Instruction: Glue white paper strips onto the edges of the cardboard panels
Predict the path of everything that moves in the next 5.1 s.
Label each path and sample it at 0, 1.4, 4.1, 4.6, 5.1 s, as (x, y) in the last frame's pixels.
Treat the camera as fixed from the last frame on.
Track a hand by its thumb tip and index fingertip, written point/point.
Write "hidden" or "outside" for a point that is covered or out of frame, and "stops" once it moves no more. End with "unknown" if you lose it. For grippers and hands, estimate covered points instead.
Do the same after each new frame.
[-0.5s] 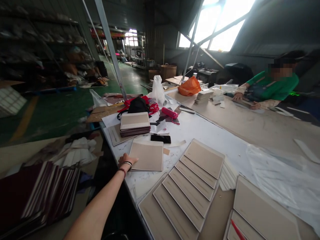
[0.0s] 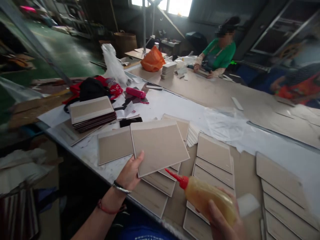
glue bottle with red nozzle: (207, 199) outside hidden (216, 216) outside
beige cardboard panel: (159, 147) (223, 172) (223, 147) stops
beige cardboard panel: (115, 145) (115, 145) (122, 141) (189, 153) (216, 163)
left hand: (144, 153)/(147, 148) (215, 185)/(208, 171) (114, 148)/(115, 143) (174, 160)/(174, 152) (201, 171)/(197, 160)
right hand: (213, 203)/(218, 191) outside unknown

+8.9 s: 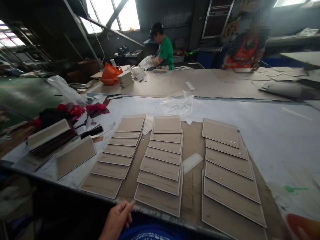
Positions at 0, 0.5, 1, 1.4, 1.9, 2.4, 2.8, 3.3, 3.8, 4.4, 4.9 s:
bunch of white paper strips: (77, 176) (77, 176) (77, 176) (77, 176) (77, 176) (85, 166) (75, 168) (56, 184) (39, 198) (34, 184) (34, 171)
white paper strip: (192, 162) (189, 166) (193, 162) (140, 172) (91, 177) hidden hidden hidden hidden hidden hidden
left hand: (135, 201)/(131, 214) (135, 212)/(137, 213) unknown

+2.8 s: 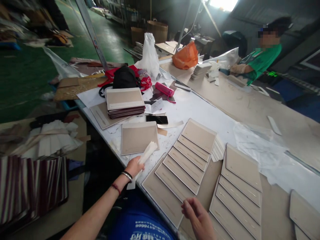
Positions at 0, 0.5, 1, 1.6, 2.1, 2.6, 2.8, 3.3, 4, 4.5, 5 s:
bunch of white paper strips: (142, 160) (157, 204) (150, 226) (133, 184) (125, 155) (123, 148) (122, 150) (120, 153) (101, 156) (103, 157) (94, 157)
white paper strip: hidden hidden hidden hidden hidden hidden hidden (120, 154) (119, 148) (112, 151) (112, 160)
left hand: (145, 167)/(146, 164) (169, 219)/(166, 207) (161, 224)/(162, 220) (142, 181)/(147, 178) (131, 151)/(136, 151) (128, 145)/(133, 144) (126, 146)/(132, 146) (124, 149)/(131, 148) (108, 151)/(112, 151) (110, 148)/(108, 155) (101, 145)/(101, 153)
right hand: (186, 204)/(184, 209) (170, 190)/(170, 195) (162, 220)/(166, 227) (147, 177)/(152, 184) (138, 150)/(140, 158) (135, 145)/(137, 153) (132, 145)/(133, 152) (131, 150)/(138, 155) (127, 149)/(130, 153) (118, 155)/(126, 157) (123, 162)/(131, 167)

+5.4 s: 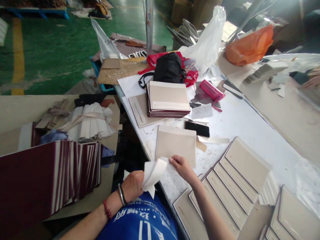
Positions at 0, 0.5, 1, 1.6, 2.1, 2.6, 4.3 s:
bunch of white paper strips: (151, 175) (161, 178) (161, 175) (158, 176) stops
white paper strip: (167, 163) (167, 160) (169, 161) (175, 159) stops
left hand: (149, 181)/(151, 180) (151, 171)/(159, 163) (150, 169)/(158, 162) (148, 167)/(160, 161) (149, 167)/(161, 161) (150, 168)/(161, 161) (147, 168)/(159, 160)
right hand: (170, 159)/(174, 167) (168, 155)/(169, 161) (171, 160)/(172, 161) (189, 161)/(190, 163) (190, 161)/(192, 162) (190, 160)/(192, 162) (191, 157)/(186, 156)

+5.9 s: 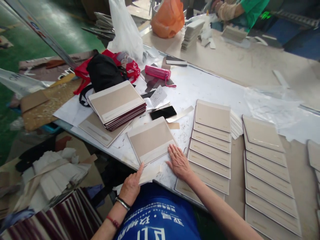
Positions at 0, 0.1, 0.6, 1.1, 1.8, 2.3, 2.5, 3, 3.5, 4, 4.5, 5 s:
bunch of white paper strips: (147, 176) (148, 176) (147, 175) (146, 177) (149, 175) (163, 201) (171, 209) (166, 215) (184, 220) (188, 210) (187, 207) (177, 198)
white paper strip: hidden hidden hidden hidden (163, 170) (206, 188) (190, 212) (197, 227) (205, 210) (199, 203) (195, 197) (199, 194)
left hand: (133, 182)/(143, 164) (133, 182)/(143, 164) (133, 182)/(144, 164) (138, 180)/(143, 166) (162, 178)/(162, 174) (175, 200)/(173, 198) (189, 215)/(180, 201) (177, 206)/(173, 198) (178, 218)/(178, 207) (175, 207)/(180, 191) (174, 204)/(179, 190) (170, 203)/(177, 189)
right hand: (167, 161)/(168, 148) (167, 161)/(169, 148) (167, 160)/(169, 147) (168, 160)/(169, 148) (166, 167)/(166, 171) (201, 177)/(199, 182) (193, 209)/(200, 218) (186, 217)/(192, 220) (190, 190)/(197, 199) (185, 185)/(189, 191) (186, 186)/(189, 190) (215, 199)/(216, 200)

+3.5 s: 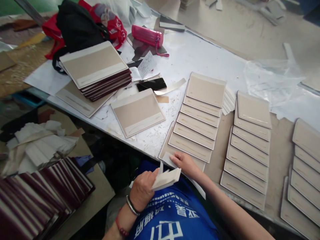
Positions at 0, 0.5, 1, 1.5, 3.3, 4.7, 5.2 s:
bunch of white paper strips: (162, 179) (168, 173) (168, 171) (160, 164) hidden (162, 166) (163, 167)
white paper strip: (182, 172) (179, 167) (176, 163) (181, 161) (179, 160) stops
left hand: (157, 178)/(159, 170) (156, 171)/(163, 158) (156, 169)/(163, 158) (153, 168)/(161, 158) unknown
right hand: (171, 157)/(177, 163) (168, 153)/(171, 158) (168, 154)/(172, 158) (195, 164)/(196, 166) (195, 170)/(196, 169) (183, 177)/(190, 167) (182, 177)/(189, 166)

